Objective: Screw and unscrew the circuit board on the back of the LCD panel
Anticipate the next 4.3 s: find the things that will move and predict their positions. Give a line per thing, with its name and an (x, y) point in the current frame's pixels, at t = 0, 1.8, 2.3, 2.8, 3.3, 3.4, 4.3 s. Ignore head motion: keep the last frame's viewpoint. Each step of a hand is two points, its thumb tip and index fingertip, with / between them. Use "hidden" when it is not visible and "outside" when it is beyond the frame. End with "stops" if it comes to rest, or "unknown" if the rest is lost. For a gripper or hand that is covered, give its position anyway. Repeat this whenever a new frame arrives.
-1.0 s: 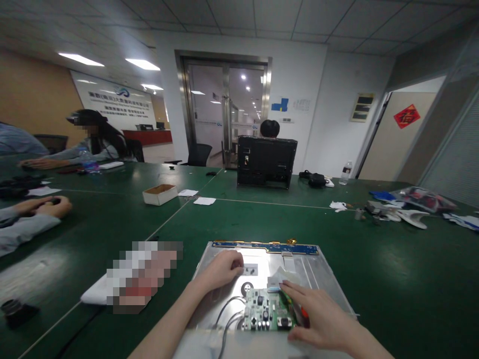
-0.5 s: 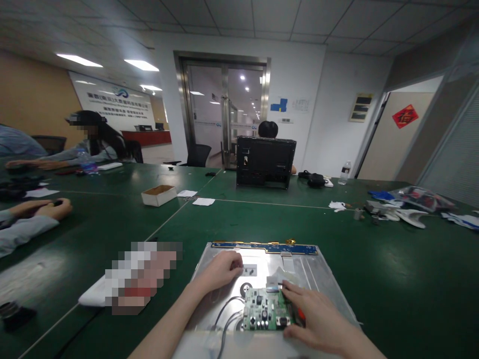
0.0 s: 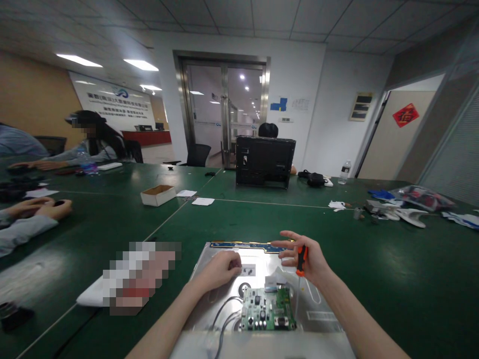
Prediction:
orange and black screwdriver: (301, 267) (292, 258) (286, 251) (281, 251) (276, 251) (275, 253) (267, 253)
left hand: (239, 271)/(239, 272) (246, 256)/(247, 257) (254, 280)/(256, 280) (251, 281)/(255, 282) stops
right hand: (292, 245)/(281, 235) (289, 233)/(283, 239) (293, 236)/(289, 242) unknown

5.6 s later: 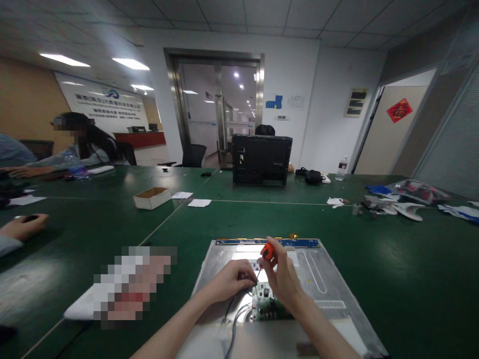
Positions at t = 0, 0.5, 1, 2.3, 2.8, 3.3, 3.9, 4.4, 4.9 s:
right hand: (265, 259)/(266, 238) (263, 262)/(265, 240) (262, 262)/(264, 238) (254, 256)/(256, 231) (258, 262)/(259, 233) (256, 260)/(262, 233) (255, 262)/(259, 236) stops

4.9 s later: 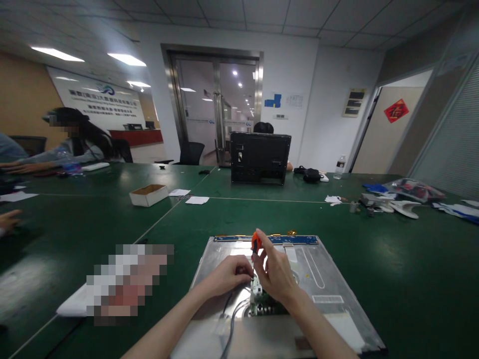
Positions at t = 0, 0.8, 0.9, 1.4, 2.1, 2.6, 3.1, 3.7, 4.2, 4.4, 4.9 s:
right hand: (256, 258)/(255, 232) (257, 256)/(258, 232) (257, 256)/(258, 233) (259, 256)/(259, 232) (258, 254)/(255, 236) (256, 250)/(253, 243) (260, 254)/(256, 246) stops

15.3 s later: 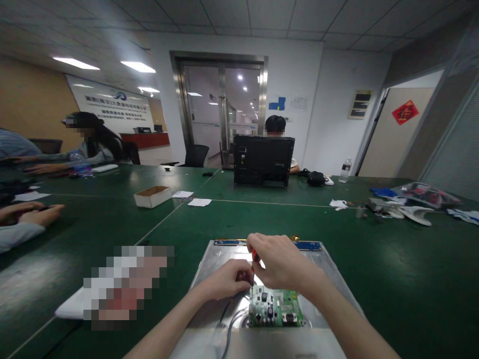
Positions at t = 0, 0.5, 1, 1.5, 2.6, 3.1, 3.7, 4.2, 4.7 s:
right hand: (255, 264)/(251, 256) (252, 264)/(250, 259) (250, 257)/(254, 257) (245, 258)/(254, 253) (250, 258)/(253, 252) (254, 261)/(253, 252) (247, 259)/(255, 253) (245, 260)/(252, 252) (246, 266)/(251, 258)

